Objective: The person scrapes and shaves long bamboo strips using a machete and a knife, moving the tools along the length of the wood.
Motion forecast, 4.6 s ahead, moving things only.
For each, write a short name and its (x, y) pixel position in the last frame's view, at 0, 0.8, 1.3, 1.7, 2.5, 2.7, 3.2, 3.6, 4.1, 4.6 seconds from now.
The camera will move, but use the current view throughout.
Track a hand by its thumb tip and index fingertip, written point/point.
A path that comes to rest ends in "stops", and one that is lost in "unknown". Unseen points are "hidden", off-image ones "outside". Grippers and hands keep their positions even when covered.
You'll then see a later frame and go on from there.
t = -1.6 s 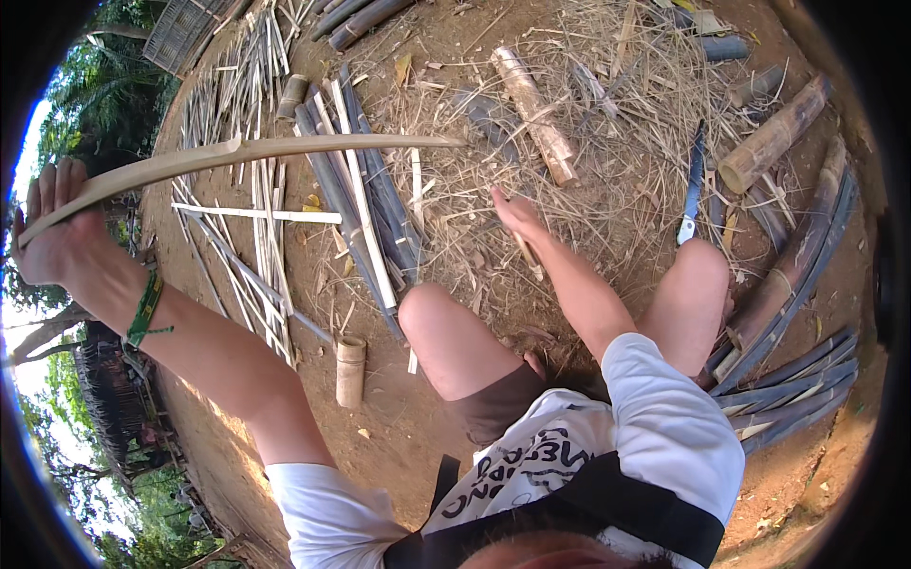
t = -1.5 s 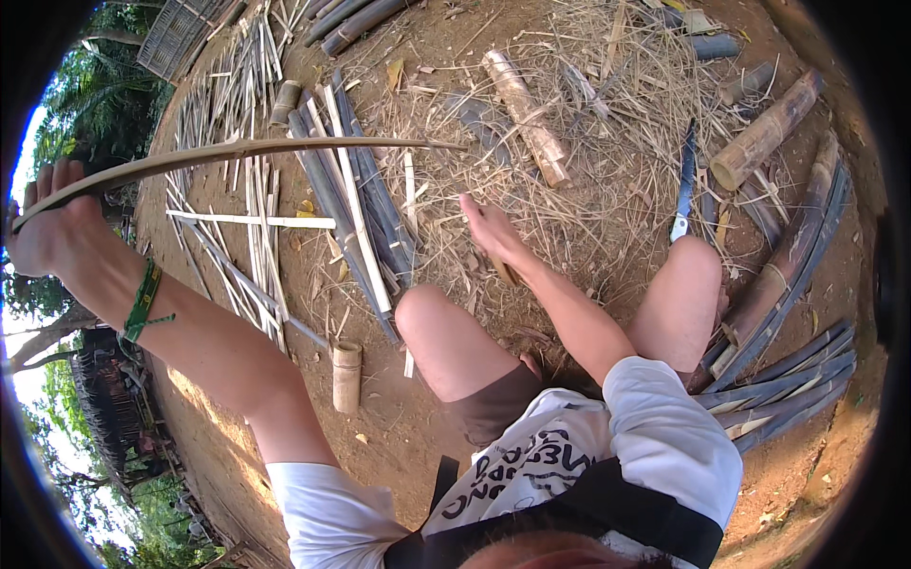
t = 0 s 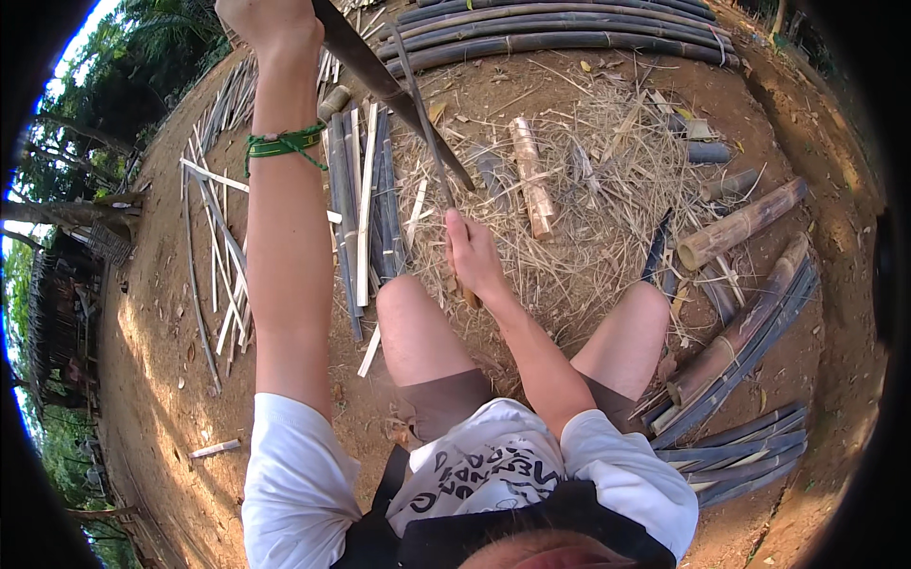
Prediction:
long tapered bamboo strip: (373, 74) (370, 86) (357, 76) (388, 86) (494, 132) outside (682, 121) (565, 130) (288, 165) (338, 219)
machete with wooden handle: (430, 142) (464, 206) (488, 235) (474, 236) (601, 136) (630, 109) (747, 178) (720, 169) (572, 235) (385, 221)
left hand: outside outside outside outside outside (744, 33)/outside (447, 197)/(483, 212) (328, 156)/(364, 150) (152, 150)/(195, 123) (229, 236)/(313, 157)
right hand: (452, 211)/(453, 251) (470, 243)/(471, 279) (493, 252)/(499, 277) (477, 279)/(493, 290) (505, 186)/(526, 155) (533, 117)/(547, 133) (725, 126)/(703, 100) (724, 149)/(701, 150) (542, 263)/(544, 274) (451, 287)/(454, 315)

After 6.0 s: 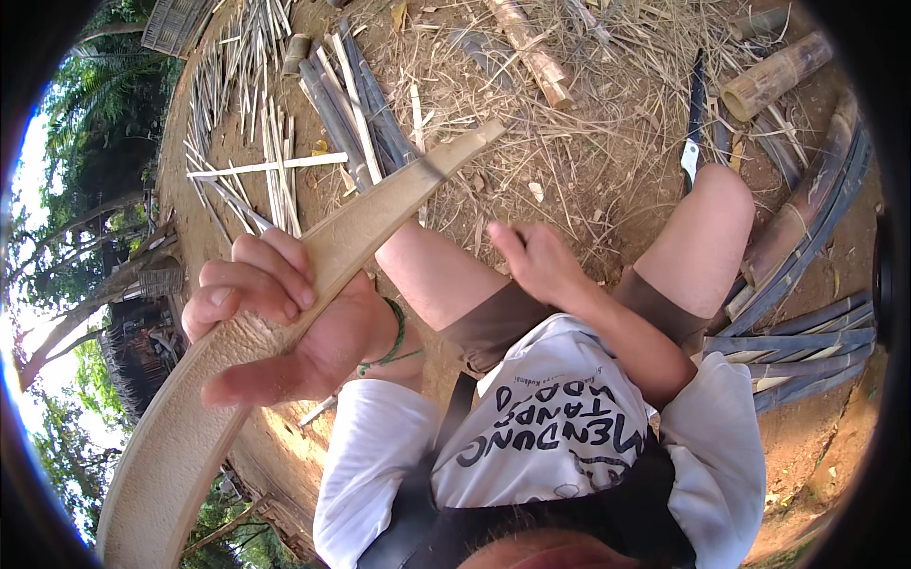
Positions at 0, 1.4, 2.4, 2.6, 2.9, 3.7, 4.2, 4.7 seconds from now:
long tapered bamboo strip: (278, 316) (267, 222) (247, 185) (233, 176) (213, 134) (229, 88) (222, 103) (230, 115)
machete with wooden handle: (448, 182) (455, 163) (493, 163) (524, 159) (483, 152) (409, 135) (498, 158) (509, 160)
left hand: (215, 421)/(221, 304) (159, 291)/(189, 234) (145, 223)/(169, 190) (132, 203)/(165, 165) (101, 214)/(145, 128) (111, 109)/(158, 89) (108, 139)/(162, 105) (113, 157)/(177, 116)
right hand: (489, 236)/(508, 260) (481, 188)/(510, 223) (518, 177)/(534, 210) (540, 177)/(555, 209) (504, 178)/(517, 218) (458, 177)/(469, 206) (507, 175)/(517, 217) (518, 171)/(528, 215)

